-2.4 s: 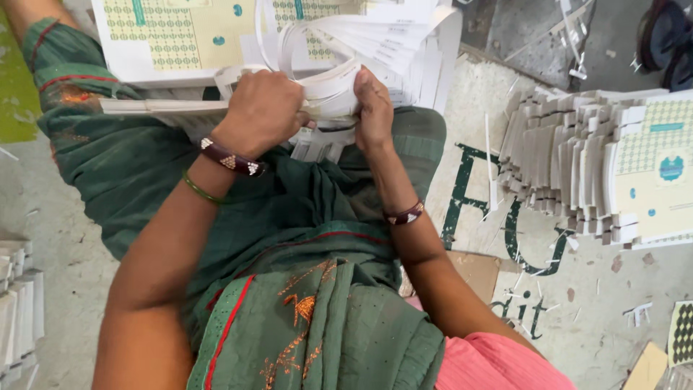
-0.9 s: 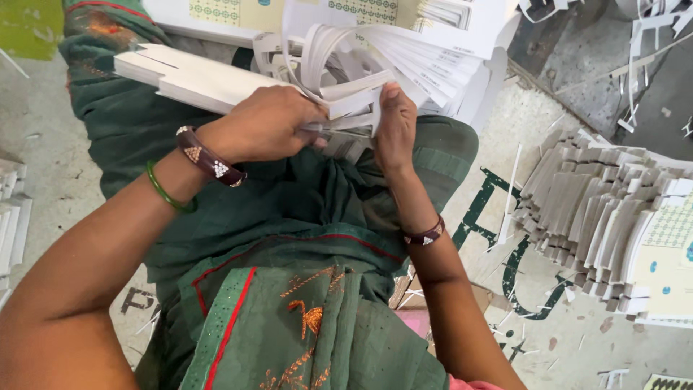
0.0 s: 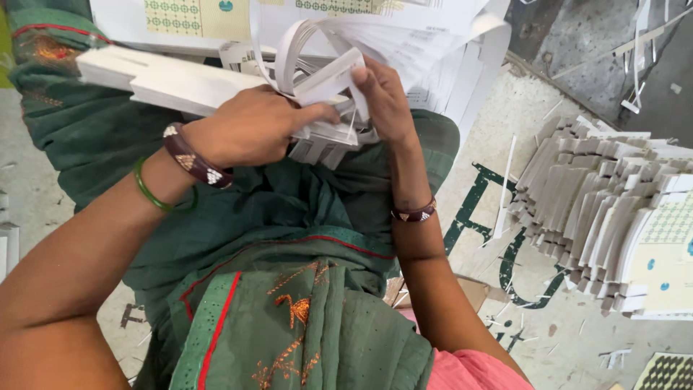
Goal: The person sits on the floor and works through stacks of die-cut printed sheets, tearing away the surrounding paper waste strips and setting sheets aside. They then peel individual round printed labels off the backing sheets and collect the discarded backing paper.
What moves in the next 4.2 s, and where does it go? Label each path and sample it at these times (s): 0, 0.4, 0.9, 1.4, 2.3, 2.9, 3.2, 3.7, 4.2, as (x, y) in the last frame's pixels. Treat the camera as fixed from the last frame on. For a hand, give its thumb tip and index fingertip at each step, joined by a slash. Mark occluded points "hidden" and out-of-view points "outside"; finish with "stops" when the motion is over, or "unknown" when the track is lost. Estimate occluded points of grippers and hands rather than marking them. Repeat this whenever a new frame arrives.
stack of die-cut carton blanks: (211, 92) (204, 96) (203, 103) (201, 134) (233, 138) (210, 65) (194, 117) (692, 235) (658, 266)
bunch of white paper waste strips: (352, 60) (352, 73) (346, 81) (350, 93) (380, 74) (423, 71) stops
left hand: (282, 133)/(333, 119) (270, 155)/(332, 139) (280, 173)/(333, 151) (281, 201)/(337, 177) (290, 184)/(356, 149) (273, 52)/(286, 42) (233, 106)/(262, 93) (348, 137)/(400, 116) (321, 98)/(330, 84)
right hand: (358, 73)/(334, 57) (337, 105)/(326, 89) (341, 126)/(328, 108) (339, 123)/(313, 122) (442, 38)/(438, 38) (375, 89)/(426, 45) (301, 125)/(299, 104) (612, 226)/(631, 220) (660, 246)/(618, 216)

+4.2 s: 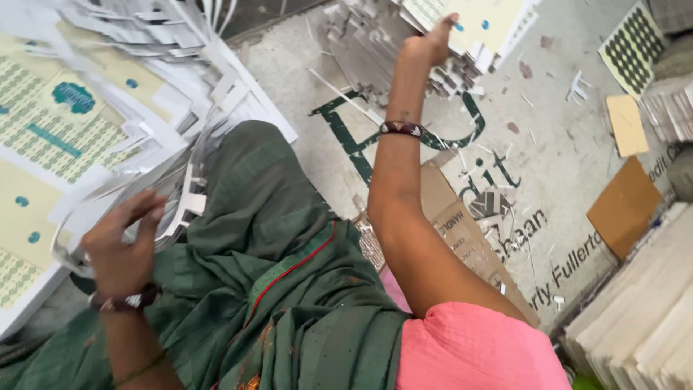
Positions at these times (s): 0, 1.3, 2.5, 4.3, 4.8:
stack of die-cut carton blanks: (474, 19) (428, 5) stops
bunch of white paper waste strips: (184, 114) (185, 133) (184, 18) hidden hidden
batch of printed carton sheets: hidden hidden outside (97, 197) (90, 190)
left hand: (155, 210)/(147, 197) (173, 177)/(151, 157) (237, 55)/(228, 20) (13, 308)/outside (14, 300)/outside
right hand: (473, 4)/(437, 20) (196, 97)/(224, 34) (256, 65)/(232, 24) unknown

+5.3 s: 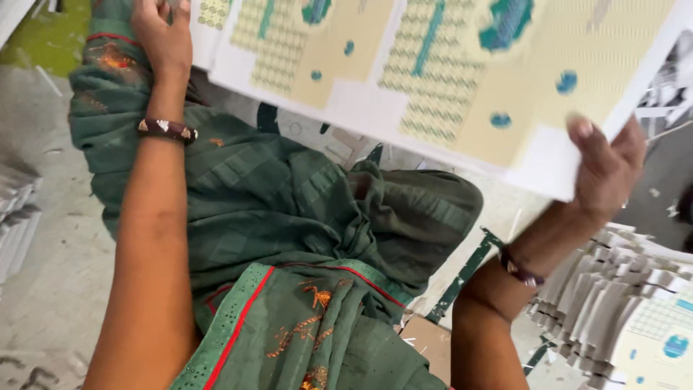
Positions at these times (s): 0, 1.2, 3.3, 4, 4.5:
batch of printed carton sheets: (433, 65) (399, 77) (373, 143) (376, 144) (398, 160)
right hand: (574, 126)/(580, 104) (542, 141)/(541, 137) (532, 168)/(519, 177) (360, 38)/(366, 53) (371, 83)/(380, 95)

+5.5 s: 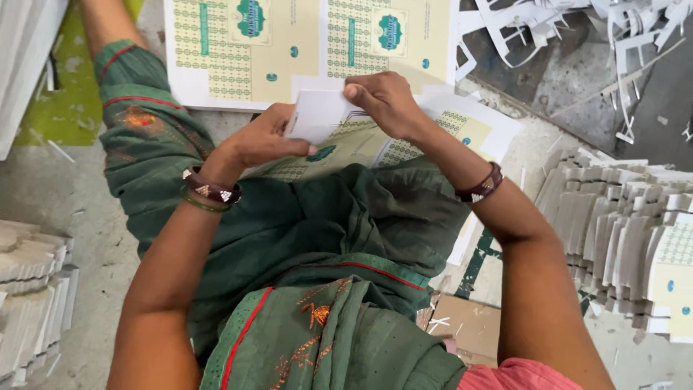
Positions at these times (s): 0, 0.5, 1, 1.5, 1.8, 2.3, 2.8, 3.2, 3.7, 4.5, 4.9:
batch of printed carton sheets: (379, 141) (365, 158) (390, 163) (390, 154) (375, 143) (369, 136) (371, 148) stops
yellow sheet of round labels: hidden hidden hidden hidden hidden hidden hidden outside outside (323, 142) (330, 144)
left hand: (311, 155)/(322, 133) (312, 160)/(317, 136) (297, 177)/(298, 158) (272, 108)/(272, 103) (267, 69)/(267, 70) (385, 107)/(383, 81) (393, 141)/(395, 119) (397, 150)/(399, 127) (411, 133)/(415, 104) (290, 140)/(293, 135) (295, 138)/(295, 132)
right hand: (344, 86)/(357, 105) (330, 97)/(351, 124) (326, 131)/(327, 134) (313, 94)/(304, 77) (306, 55)/(302, 23) unknown

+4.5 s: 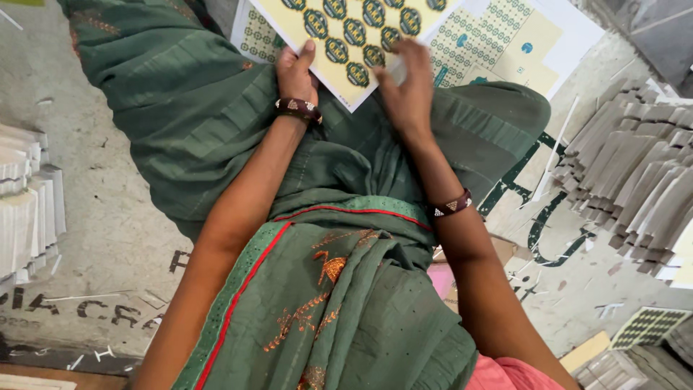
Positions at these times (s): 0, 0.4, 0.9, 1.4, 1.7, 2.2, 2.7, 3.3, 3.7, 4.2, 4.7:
yellow sheet of round labels: (352, 32) (361, 36) (357, 45) (359, 55) (360, 49) (333, 28) (362, 41) (354, 37) (347, 42) (348, 27) outside
left hand: (312, 23)/(315, 17) (319, 22)/(319, 12) (315, 37)/(316, 33) (312, 40)/(310, 46) (311, 42)/(309, 43) (294, 45)/(294, 39) (341, 75)/(344, 78) (342, 55)/(342, 53) (346, 58)/(344, 60) (340, 62)/(338, 64) (341, 51)/(337, 52)
right hand: (375, 71)/(396, 44) (397, 58)/(421, 22) (394, 63)/(416, 31) (399, 60)/(420, 33) (398, 62)/(419, 33) (379, 67)/(396, 38) (391, 45)/(421, 19) (357, 69)/(355, 59) (352, 68)/(349, 59) (350, 73)/(343, 64) (348, 66)/(342, 56)

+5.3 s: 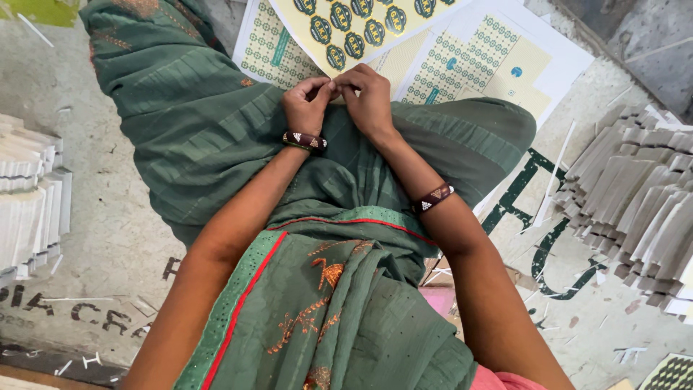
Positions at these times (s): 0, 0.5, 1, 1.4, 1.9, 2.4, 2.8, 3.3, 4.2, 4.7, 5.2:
yellow sheet of round labels: (357, 22) (369, 6) (363, 11) (360, 17) (356, 20) (356, 25) (357, 23) (357, 26) stops
right hand: (341, 85)/(335, 78) (341, 81)/(332, 72) (338, 82)/(332, 75) (338, 79)/(332, 72) (335, 82)/(329, 75) (331, 75)/(328, 69) (334, 71)/(329, 67) (333, 73)/(331, 71) stops

